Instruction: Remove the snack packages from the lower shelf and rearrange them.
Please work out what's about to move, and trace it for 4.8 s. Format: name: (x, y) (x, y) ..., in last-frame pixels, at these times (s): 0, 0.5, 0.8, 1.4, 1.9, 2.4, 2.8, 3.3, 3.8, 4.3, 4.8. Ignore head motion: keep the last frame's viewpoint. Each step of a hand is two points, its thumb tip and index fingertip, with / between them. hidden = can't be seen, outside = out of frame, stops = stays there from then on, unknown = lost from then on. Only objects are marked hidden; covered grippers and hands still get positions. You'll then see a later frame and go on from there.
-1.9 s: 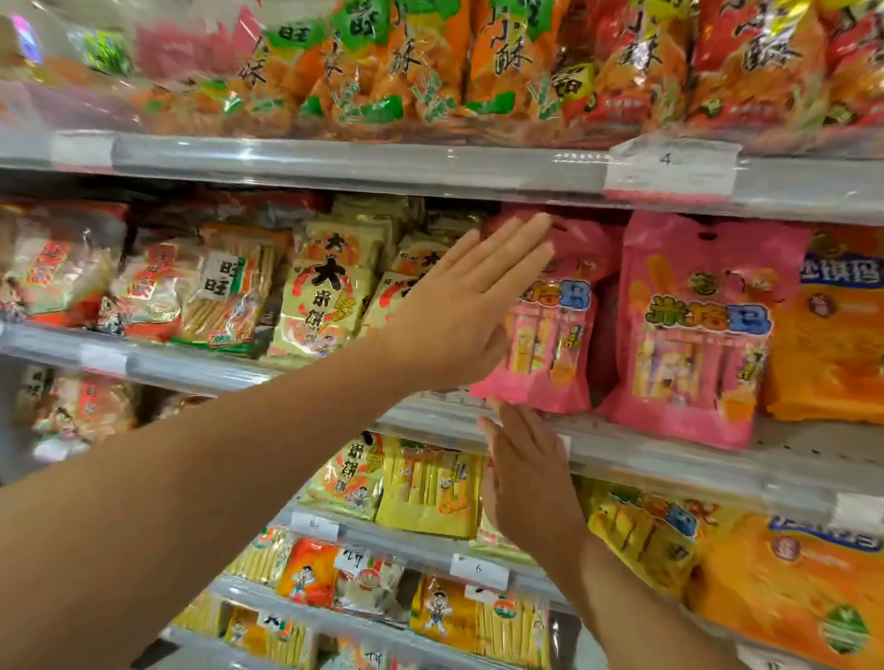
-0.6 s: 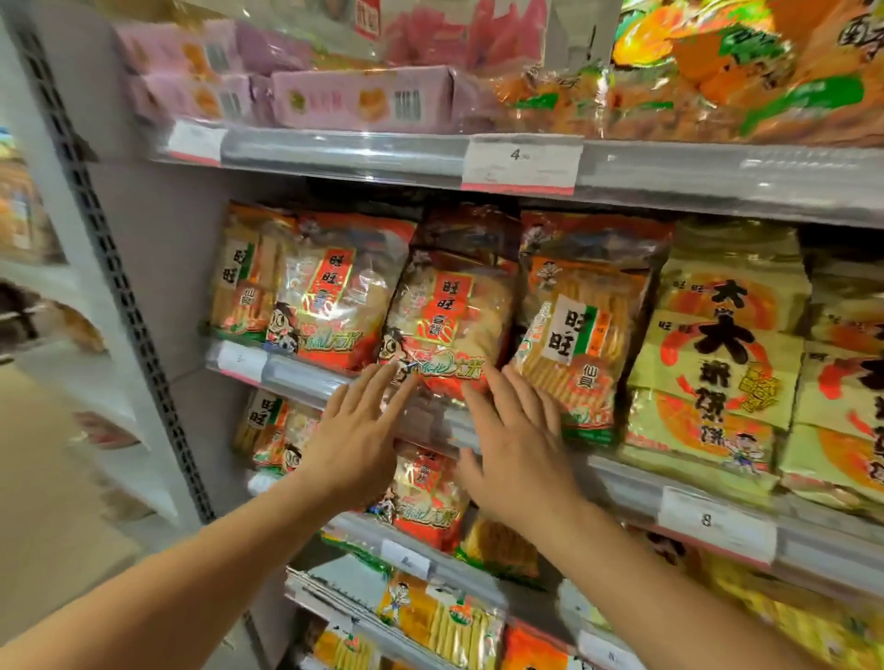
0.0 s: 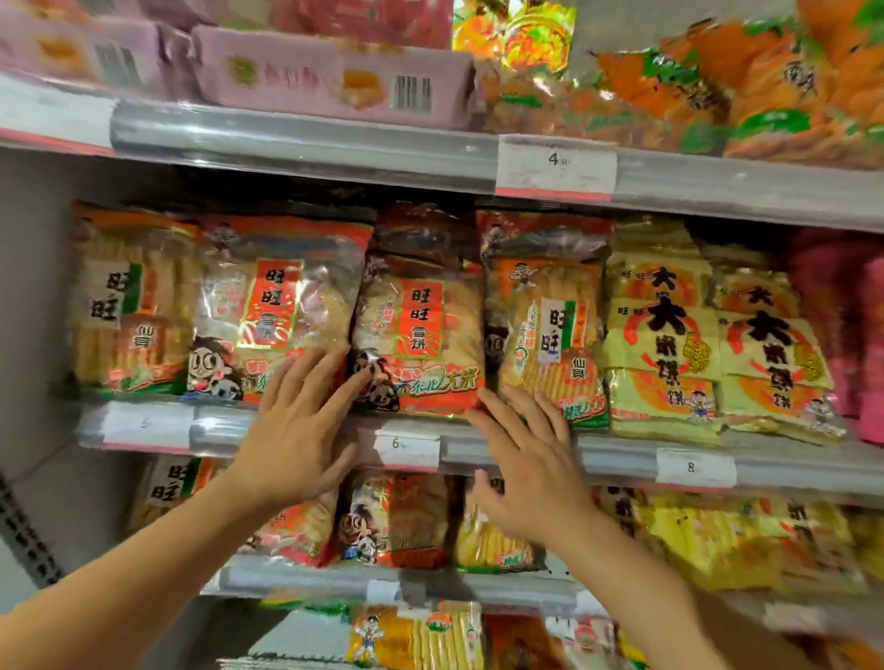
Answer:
red and clear snow cracker bag: (274, 307) (274, 307) (276, 310) (267, 292) (125, 318) (13, 362) (82, 361) (289, 385) (619, 352) (541, 339) (540, 326)
small orange and green senbei bag: (552, 338) (552, 338) (545, 336) (557, 328) (440, 295) (276, 305) (290, 310) (254, 314) stops
left hand: (355, 439)/(361, 373) (274, 382)/(266, 352) (287, 355)/(192, 316) (279, 347)/(191, 298) (107, 385)/(36, 335) outside (10, 426)/outside (223, 454)/(163, 385) (448, 409)/(463, 367) (437, 423)/(432, 381) (437, 416)/(434, 371)
right hand: (478, 476)/(468, 413) (526, 395)/(541, 361) (504, 368)/(584, 349) (546, 363)/(592, 339) (424, 325)/(470, 307) (276, 350)/(289, 331) (278, 358)/(294, 344) (227, 466)/(351, 401) (633, 400)/(674, 361) (567, 365)/(590, 341) (516, 389)/(515, 348)

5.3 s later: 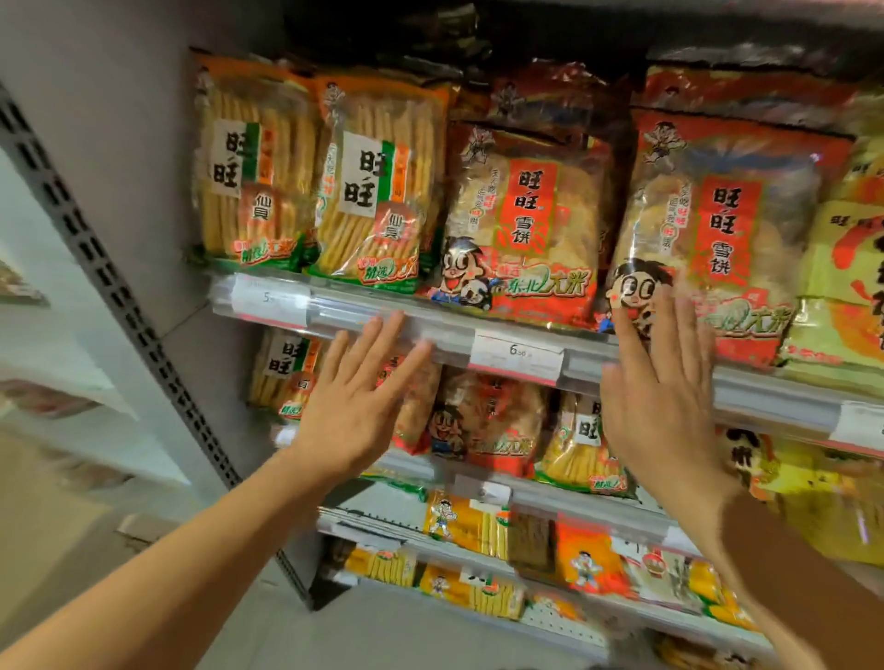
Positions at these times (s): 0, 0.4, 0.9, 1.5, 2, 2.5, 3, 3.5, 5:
red and clear snow cracker bag: (412, 401) (412, 401) (415, 404) (438, 467) (597, 554) (721, 578) (674, 503) (595, 431) (605, 440)
small orange and green senbei bag: (584, 445) (584, 445) (584, 445) (584, 445) (584, 445) (594, 435) (538, 456) (408, 493) (368, 418)
left hand: (400, 385)/(419, 338) (323, 427)/(332, 371) (341, 406)/(332, 364) (356, 473)/(357, 442) (508, 475)/(513, 466) (613, 457)/(568, 438) (549, 491)/(512, 447) (427, 537)/(377, 504) (349, 471)/(334, 416)
right hand: (612, 362)/(628, 300) (500, 412)/(528, 348) (392, 415)/(437, 396) (414, 471)/(438, 474) (592, 593)/(618, 571) (764, 631)/(789, 611) (711, 533)/(738, 517) (620, 431)/(638, 423) (360, 442)/(384, 416)

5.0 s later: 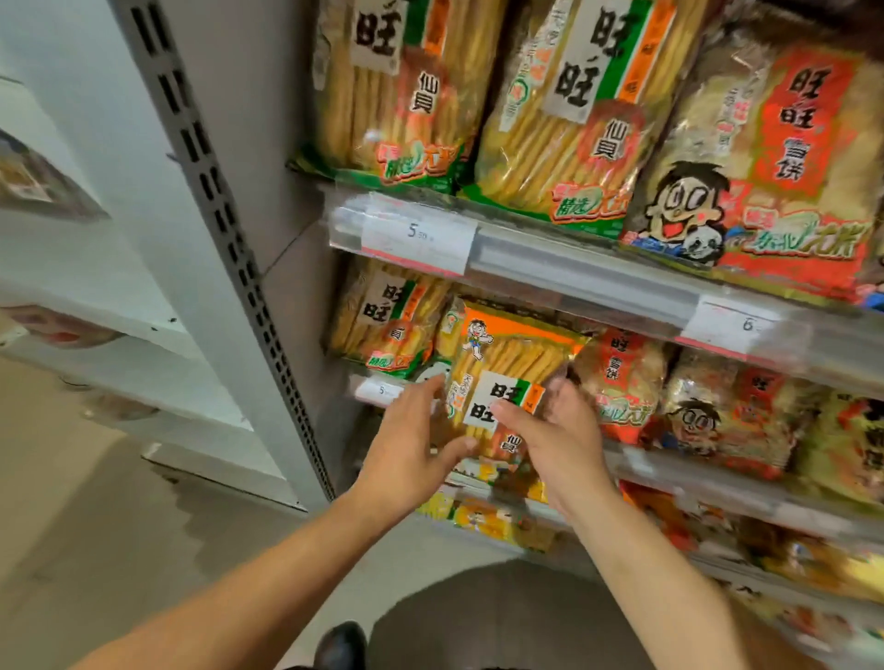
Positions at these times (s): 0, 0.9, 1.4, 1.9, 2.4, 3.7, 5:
small orange and green senbei bag: (504, 384) (477, 342) stops
left hand: (480, 442)/(452, 376) (442, 365)/(436, 344) (446, 373)/(421, 334) (635, 534)/(650, 549) outside outside outside
right hand: (489, 409)/(513, 380) (466, 355)/(500, 337) (490, 360)/(543, 326) outside outside outside outside

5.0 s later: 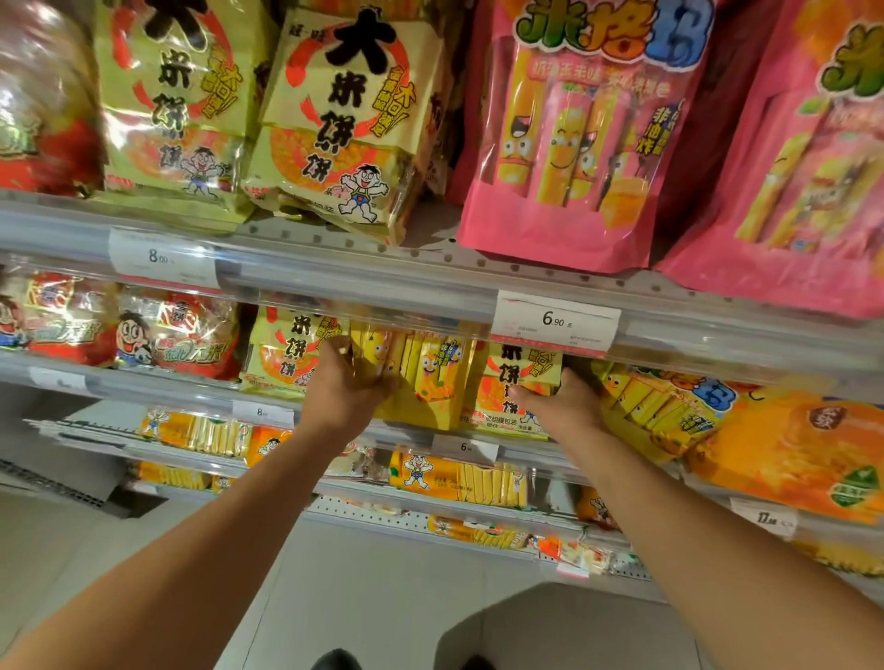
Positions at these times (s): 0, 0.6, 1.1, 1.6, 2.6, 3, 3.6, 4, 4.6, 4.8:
yellow rice roll snack bag: (407, 370) (229, 386) (158, 374) (148, 372) (309, 455) (498, 424) (540, 365) (529, 366) (532, 355) (532, 355)
pale green rice cracker bag: (515, 384) (474, 372) (389, 385) (392, 356) (405, 350) stops
left hand: (398, 377)/(359, 345) (229, 452)/(201, 429) (142, 436)/(128, 416) (130, 437)/(109, 418) (268, 517)/(260, 474) (342, 444)/(352, 385) (357, 359)/(402, 267) (356, 350)/(395, 265) (347, 359)/(401, 273) (347, 371)/(402, 278)
right hand: (508, 385)/(558, 369) (481, 387)/(507, 389) (392, 411)/(425, 406) (402, 362)/(440, 350) (301, 512)/(333, 488) (493, 474)/(517, 451) (541, 390)/(569, 376) (530, 397)/(564, 375) (492, 501)/(527, 459) (452, 500)/(448, 450)

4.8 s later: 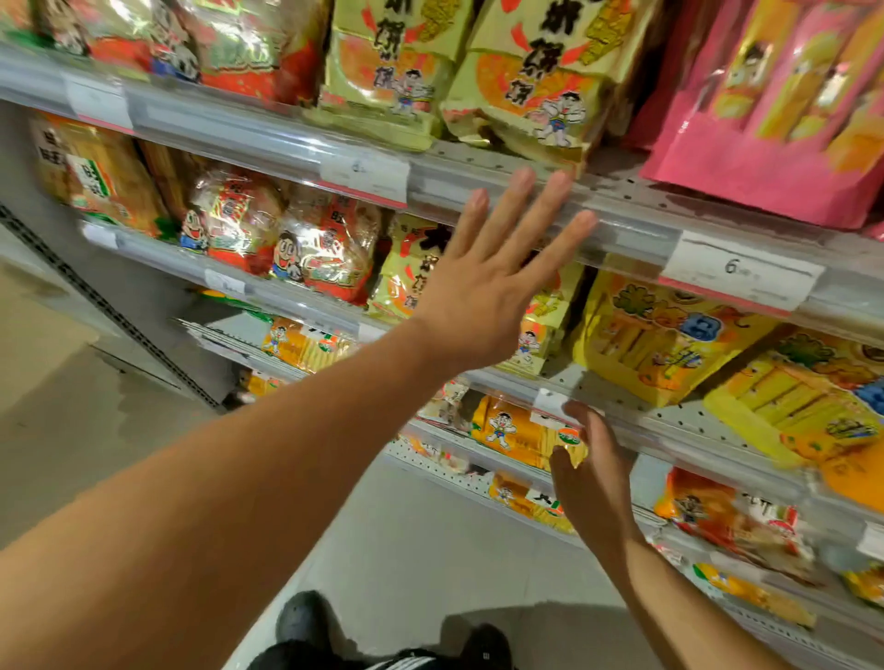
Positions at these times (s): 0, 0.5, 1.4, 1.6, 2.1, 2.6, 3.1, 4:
large red-orange snow cracker bag: (442, 403) (442, 403) (431, 369) (436, 366) (423, 401) (371, 513) outside outside
left hand: (496, 298)/(576, 211) (253, 384)/(284, 328) (359, 390)/(349, 373) (374, 384)/(360, 380) (355, 425)/(342, 421) (293, 487)/(297, 493) outside/(469, 619) outside
right hand: (558, 448)/(560, 401) (447, 410)/(477, 352) (433, 396)/(456, 398) (426, 387)/(475, 394) (410, 430)/(432, 428) (337, 577)/(369, 564) outside outside

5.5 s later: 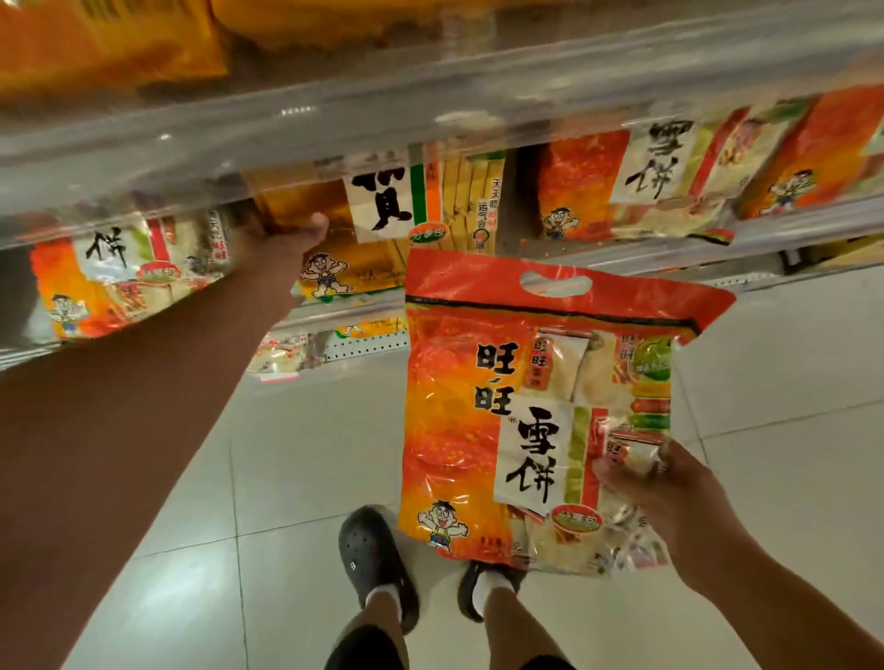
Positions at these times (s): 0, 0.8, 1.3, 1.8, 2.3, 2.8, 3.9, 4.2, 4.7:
large red-orange snow cracker bag: (541, 414) (537, 323) (460, 249) (394, 186) (396, 174) (393, 178) (364, 257) (364, 257) hidden
large yellow-orange senbei bag: (380, 221) (289, 490) (320, 521) (372, 482) (380, 472) (372, 464) outside outside outside
left hand: (328, 218)/(293, 207) (266, 553)/(232, 556) (308, 595)/(278, 593) (349, 560)/(321, 552) (357, 552)/(331, 541) (350, 543)/(324, 530) unknown
right hand: (595, 474)/(601, 442) (626, 382)/(633, 355) unknown

